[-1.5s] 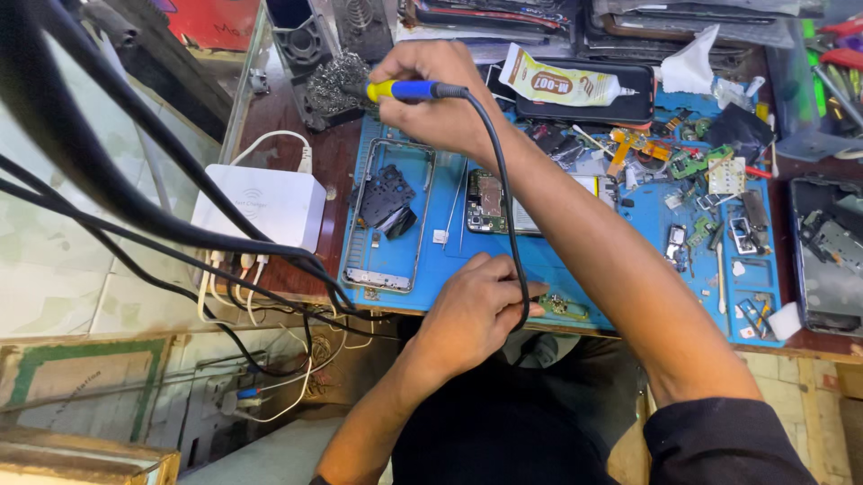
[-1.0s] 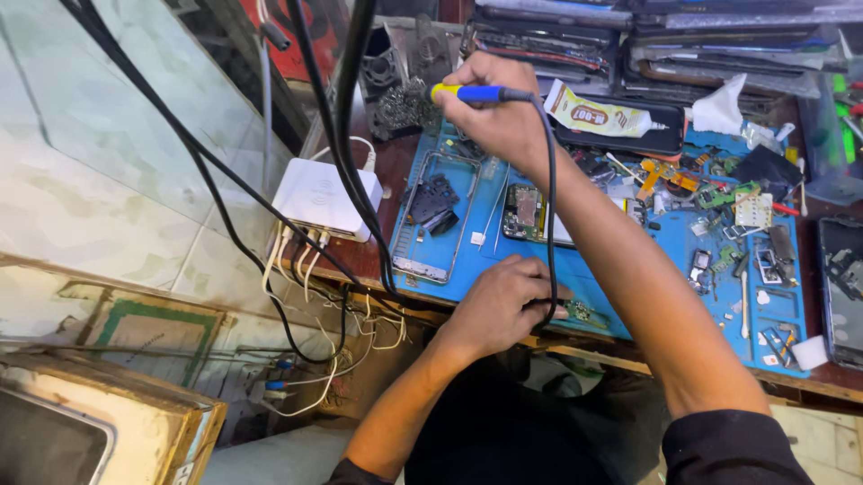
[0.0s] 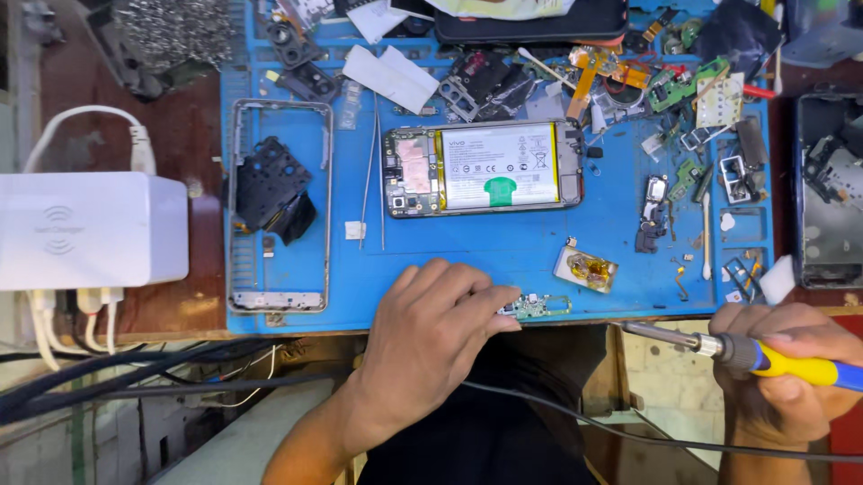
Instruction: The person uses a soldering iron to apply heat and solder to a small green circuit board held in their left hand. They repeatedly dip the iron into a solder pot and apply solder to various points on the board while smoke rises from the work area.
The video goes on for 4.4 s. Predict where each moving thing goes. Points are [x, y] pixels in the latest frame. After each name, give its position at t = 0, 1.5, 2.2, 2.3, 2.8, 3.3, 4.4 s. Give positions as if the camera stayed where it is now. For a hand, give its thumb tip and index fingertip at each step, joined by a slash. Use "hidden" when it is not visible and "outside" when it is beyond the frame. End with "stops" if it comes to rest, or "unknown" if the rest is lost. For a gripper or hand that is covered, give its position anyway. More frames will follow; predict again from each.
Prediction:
blue and yellow soldering iron: [782, 364] [687, 346] stops
right hand: [778, 378]/[781, 337] [690, 355]/[695, 322] [688, 354]/[694, 326] [686, 354]/[692, 326] [697, 356]/[701, 326] [694, 358]/[696, 329] [694, 352]/[693, 323]

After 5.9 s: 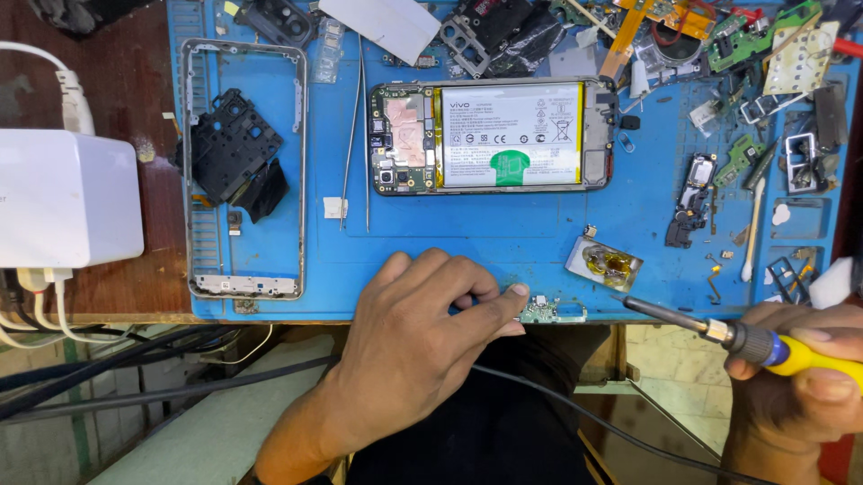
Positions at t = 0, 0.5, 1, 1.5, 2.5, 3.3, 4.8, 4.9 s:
blue and yellow soldering iron: [802, 357] [795, 356] [787, 353] [784, 352] [774, 379] [769, 374] [763, 372] [760, 370]
small green circuit board: [546, 313] [594, 316] [601, 310] [600, 307] [600, 303] [599, 300] [605, 307] [605, 307]
left hand: [513, 331]/[527, 295] [565, 326]/[573, 298] [574, 319]/[576, 301] [568, 317]/[576, 303] [569, 318]/[574, 303] [570, 315]/[574, 302] stops
right hand: [835, 378]/[809, 340] [825, 377]/[813, 345] [813, 373]/[804, 340] [814, 367]/[809, 336] [805, 391]/[803, 354] [796, 387]/[791, 354] [794, 376]/[793, 352] [795, 373]/[796, 350]

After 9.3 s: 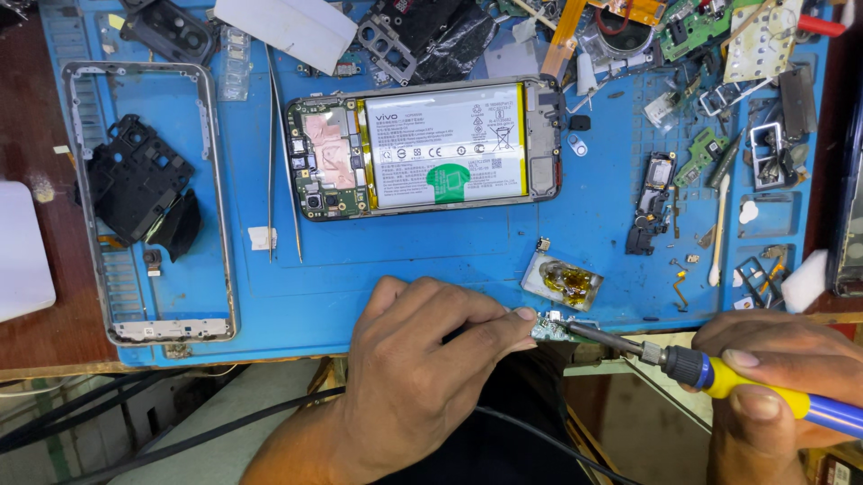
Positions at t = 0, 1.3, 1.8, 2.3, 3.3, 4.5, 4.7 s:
blue and yellow soldering iron: [729, 379] [743, 382] [731, 374] [742, 377] [739, 369] [693, 218] outside
small green circuit board: [556, 327] [558, 328] [557, 327] [558, 329] [563, 335] [553, 372] [549, 374]
left hand: [525, 340]/[528, 322] [527, 343]/[527, 321] [528, 342]/[527, 323] [527, 343]/[530, 321] [531, 345]/[530, 326] [515, 377]/[516, 360] [506, 373]/[501, 363]
right hand: [760, 383]/[756, 356] [781, 385]/[774, 355] [760, 379]/[757, 352] [781, 381]/[773, 347] [769, 373]/[767, 344] [671, 268]/[801, 197] outside

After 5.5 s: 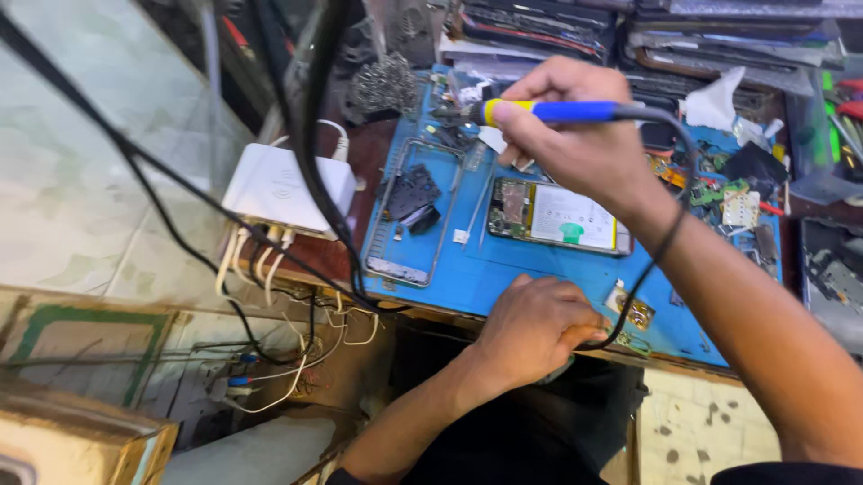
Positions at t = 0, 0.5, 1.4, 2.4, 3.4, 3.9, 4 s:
blue and yellow soldering iron: [503, 112] [841, 403] [767, 397] [761, 396] [763, 398] stops
small green circuit board: [626, 341] [653, 329] stops
left hand: [601, 338]/[594, 333] [623, 335]/[628, 320] [626, 332]/[633, 316] stops
right hand: [503, 120]/[512, 113] [856, 420]/[846, 393] [771, 399]/[778, 381] [763, 400]/[772, 385] [767, 400]/[773, 387] [773, 406]/[780, 388] [772, 405]/[780, 389]

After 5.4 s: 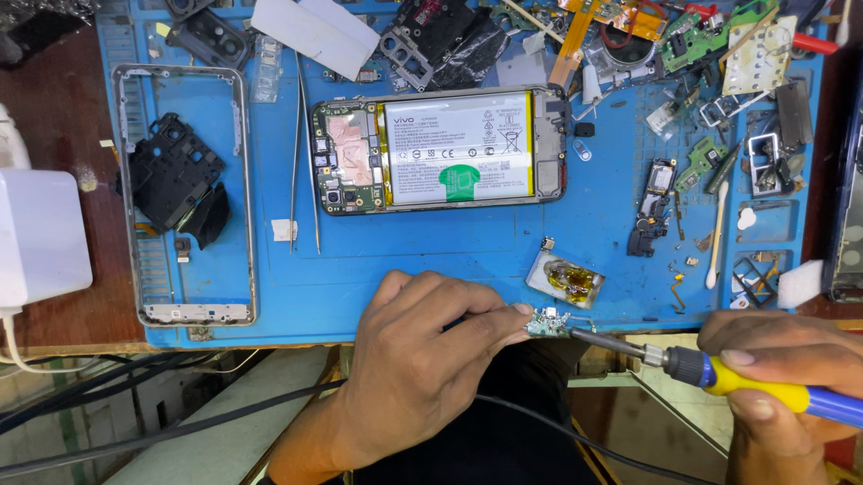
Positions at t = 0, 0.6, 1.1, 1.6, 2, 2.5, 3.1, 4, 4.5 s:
blue and yellow soldering iron: [731, 379] [741, 358] [734, 355] [737, 383] [713, 378] [713, 376] [716, 376] [714, 377] [723, 379]
right hand: [751, 386]/[755, 354] [767, 376]/[765, 339] [759, 371]/[757, 335] [756, 397]/[760, 364] [725, 389]/[735, 357] [730, 387]/[734, 354] [730, 388]/[735, 351] [730, 383]/[735, 353] [740, 389]/[743, 356]

